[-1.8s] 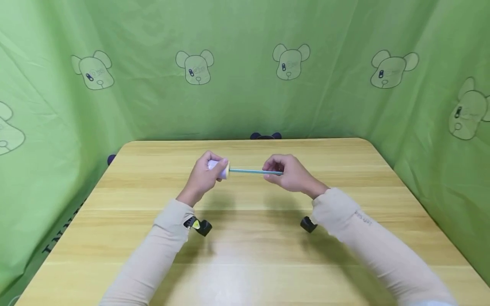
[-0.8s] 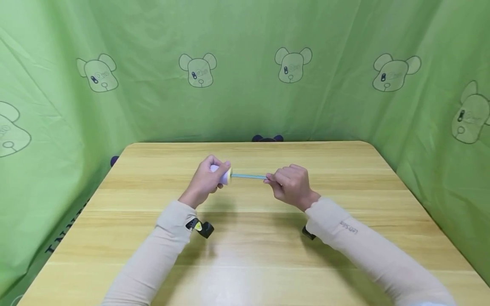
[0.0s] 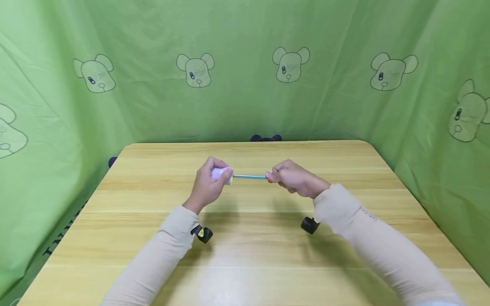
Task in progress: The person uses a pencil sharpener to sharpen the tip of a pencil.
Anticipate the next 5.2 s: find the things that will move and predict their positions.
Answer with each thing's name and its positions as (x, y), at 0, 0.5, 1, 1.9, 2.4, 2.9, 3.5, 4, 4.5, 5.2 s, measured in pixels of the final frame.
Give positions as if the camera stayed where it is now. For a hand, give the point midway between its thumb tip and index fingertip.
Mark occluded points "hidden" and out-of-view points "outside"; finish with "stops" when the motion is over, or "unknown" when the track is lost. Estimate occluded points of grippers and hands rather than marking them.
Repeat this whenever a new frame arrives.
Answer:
left hand: (240, 169) (237, 162) (237, 162) (239, 164) (236, 161) stops
right hand: (284, 177) (277, 170) (278, 172) (280, 177) (275, 170) (273, 173) (273, 170) (276, 175) (277, 175) (272, 173)

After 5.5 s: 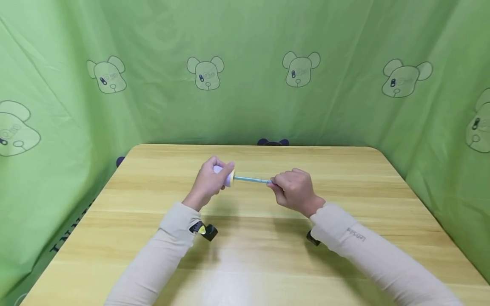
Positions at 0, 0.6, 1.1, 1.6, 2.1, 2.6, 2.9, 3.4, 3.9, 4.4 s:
blue striped pencil: (259, 181) (260, 180) (259, 172) (261, 176) (262, 179) (261, 174) (262, 176) (261, 177) (258, 167) (261, 172)
right hand: (282, 183) (285, 181) (282, 171) (283, 176) (283, 181) (284, 172) (288, 178) (285, 181) (281, 164) (284, 172)

